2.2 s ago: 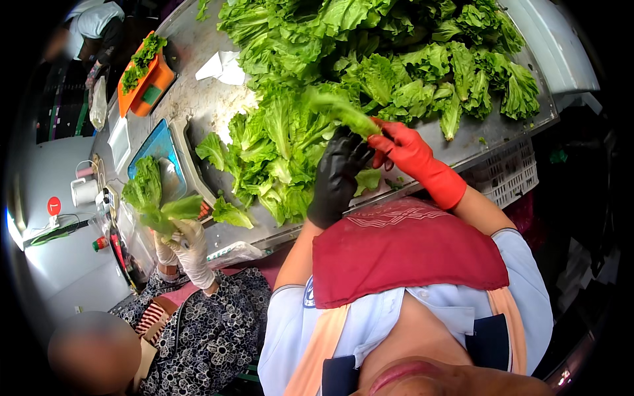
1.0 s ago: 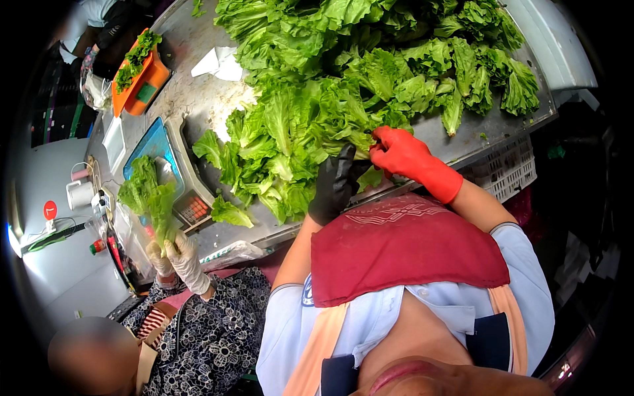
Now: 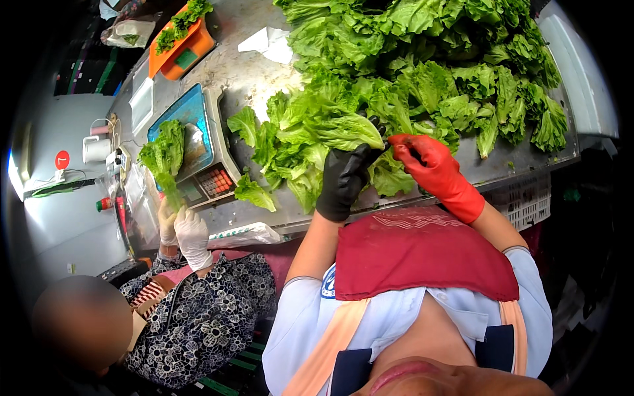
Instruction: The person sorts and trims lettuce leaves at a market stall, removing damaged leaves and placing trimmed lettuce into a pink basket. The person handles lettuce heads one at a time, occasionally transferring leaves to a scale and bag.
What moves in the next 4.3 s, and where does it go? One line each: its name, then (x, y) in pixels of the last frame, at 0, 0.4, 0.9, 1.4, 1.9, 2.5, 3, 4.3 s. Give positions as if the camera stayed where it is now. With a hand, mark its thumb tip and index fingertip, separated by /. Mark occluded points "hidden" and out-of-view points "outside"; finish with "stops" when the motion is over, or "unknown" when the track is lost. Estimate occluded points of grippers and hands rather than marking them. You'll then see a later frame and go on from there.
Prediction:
green lettuce head: (345, 130) (363, 136) (376, 120) (376, 118) (339, 125) (178, 136) (192, 131) hidden
green lettuce head: hidden hidden hidden hidden hidden hidden (409, 92) (360, 119)
left hand: (371, 159)/(374, 135) (369, 178)/(376, 156) (386, 160)/(369, 117) (383, 159)/(370, 123) (347, 140)/(356, 119) (198, 138)/(170, 145) (328, 133)/(310, 107) (375, 157)/(378, 136)
right hand: (398, 151)/(398, 140) (389, 162)/(391, 160) (391, 150)/(389, 150) (387, 151)/(385, 148) (396, 147)/(389, 143) (401, 156)/(394, 147) (415, 122)/(411, 115) (388, 155)/(391, 118)

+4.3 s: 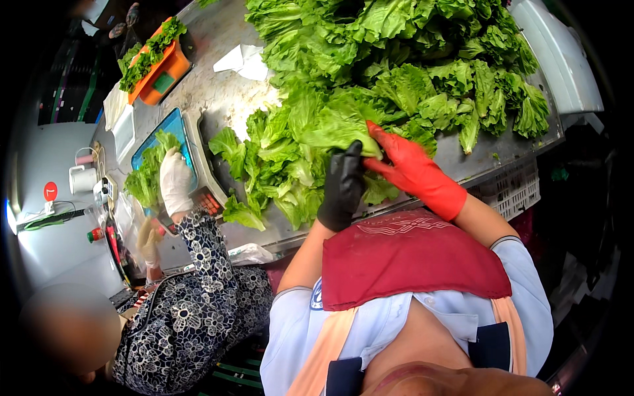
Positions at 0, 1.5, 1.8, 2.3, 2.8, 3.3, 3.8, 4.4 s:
green lettuce head: (339, 132) (226, 132) (174, 153) (180, 153) hidden hidden hidden hidden
green lettuce head: hidden hidden hidden (406, 75) (356, 128) (242, 107) (173, 152) hidden
left hand: (358, 166)/(359, 146) (257, 143)/(251, 140) (190, 152)/(163, 157) (329, 141)/(311, 113) (358, 160)/(360, 143) (258, 127)/(249, 118) (190, 155)/(172, 160) (370, 148)/(366, 124)
right hand: (370, 163)/(370, 126) (383, 148)/(376, 149) (390, 141)/(384, 139) (411, 93)/(408, 89) (375, 136)/(372, 150) (379, 149)/(370, 158) (387, 147)/(379, 152) (447, 92)/(437, 85)

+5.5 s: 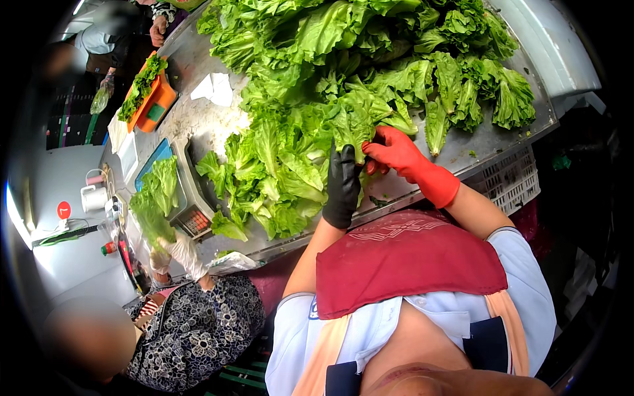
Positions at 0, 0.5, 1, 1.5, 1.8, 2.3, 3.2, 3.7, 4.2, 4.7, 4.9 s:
green lettuce head: (351, 124) (345, 145) (349, 149) (348, 159) (346, 165) (322, 184) (319, 174) (308, 168) (300, 164) (308, 162) (312, 162)
left hand: (360, 165)/(355, 149) (357, 163)/(366, 148) (370, 170)/(368, 152) (358, 178)/(355, 158) (334, 175)/(349, 155) (351, 174)/(335, 151) (331, 186)/(346, 173) (335, 180)/(344, 165) (336, 193)/(337, 177) (336, 200)/(338, 184) (333, 197)/(336, 182)
right hand: (361, 148)/(362, 147) (373, 159)/(369, 147) (382, 165)/(379, 157) (382, 170)/(377, 165) (377, 166)/(371, 158) (368, 141)/(355, 141) (357, 174)/(345, 158) (348, 170)/(333, 157) (334, 176)/(330, 161) (331, 193)/(334, 174) (332, 194)/(335, 177)

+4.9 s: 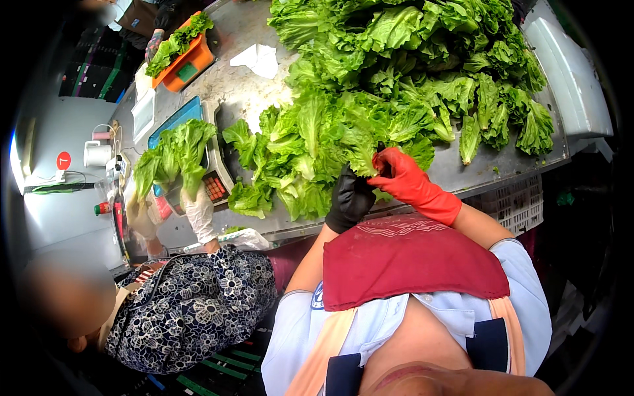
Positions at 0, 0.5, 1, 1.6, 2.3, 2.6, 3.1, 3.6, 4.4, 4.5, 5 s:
green lettuce head: (357, 147) (355, 137) (352, 140) (327, 124) (348, 130) (292, 95) (272, 95) (253, 101) (182, 142) (177, 147) (177, 147)
left hand: (368, 186)/(375, 172) (371, 170)/(369, 158) (364, 167)/(365, 158) (340, 149)/(347, 133) (358, 153)/(361, 153) (309, 122)/(303, 104) (289, 116)/(280, 97) (268, 122)/(258, 106) (192, 135)/(178, 133) (200, 132)/(187, 127) (375, 149)/(384, 135)
right hand: (371, 181)/(378, 165) (377, 159)/(373, 152) (374, 146)/(373, 139) (391, 149)/(388, 132) (378, 153)/(373, 163) (378, 145)/(367, 154) (375, 158)/(366, 166) (372, 169)/(364, 177) (451, 131)/(449, 112) (450, 134)/(447, 115) (431, 134)/(430, 123)

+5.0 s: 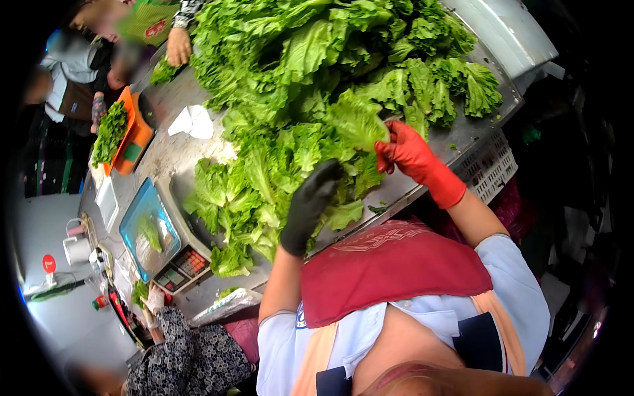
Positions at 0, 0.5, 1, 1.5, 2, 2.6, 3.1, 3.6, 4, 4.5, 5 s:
green lettuce head: (357, 122) (305, 171) (310, 181) (298, 195) (275, 211) (179, 221) (148, 237) stops
bunch of loose lettuce leaves: (269, 188) (269, 188) (269, 188) (269, 188) (269, 188) (269, 188) (269, 188) (257, 173) (247, 191) (258, 144) (243, 133)
left hand: (324, 181)/(329, 162) (330, 207)/(341, 186) (323, 212)/(324, 193) (313, 211)/(305, 190) (306, 229)/(299, 209) (205, 221)/(198, 218) (189, 222)/(168, 209) (281, 201)/(280, 192) (236, 198)/(223, 184) (251, 184)/(244, 172) (250, 195)/(217, 169)
right hand: (374, 144)/(371, 131) (343, 182)/(328, 164) (333, 186)/(335, 184) (324, 185)/(320, 197) (308, 213)/(298, 191) (313, 199)/(306, 195) (377, 118)/(374, 106) (281, 184)/(295, 157) (312, 165)/(320, 147) (252, 195)/(262, 173) (257, 215)/(254, 161)

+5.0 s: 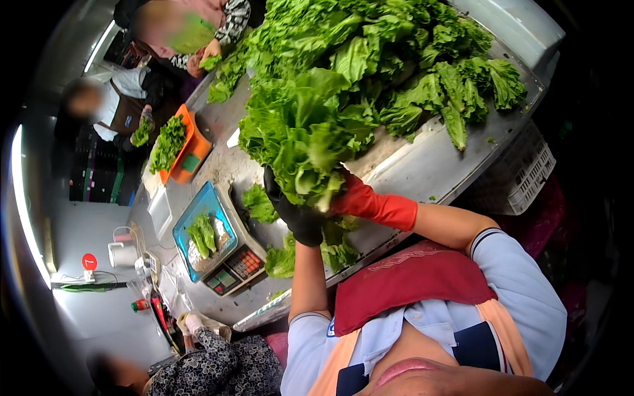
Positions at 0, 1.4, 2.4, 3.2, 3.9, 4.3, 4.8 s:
bunch of loose lettuce leaves: (302, 134) (537, 209) (513, 205) stops
small lettuce piece: hidden hidden (542, 227) (529, 232) (496, 241) (514, 241) (536, 240)
left hand: (310, 185)/(279, 164) (552, 197)/(555, 197) (536, 231)/(537, 222) (525, 227)/(525, 232) (499, 219)/(500, 207) (490, 212)/(486, 199) (487, 207)/(481, 200)
right hand: (316, 209)/(312, 160) (564, 220)/(564, 215) (540, 235)/(534, 231) (526, 239)/(521, 238) (504, 234)/(504, 234) (498, 223)/(499, 226) (533, 237)/(535, 237)

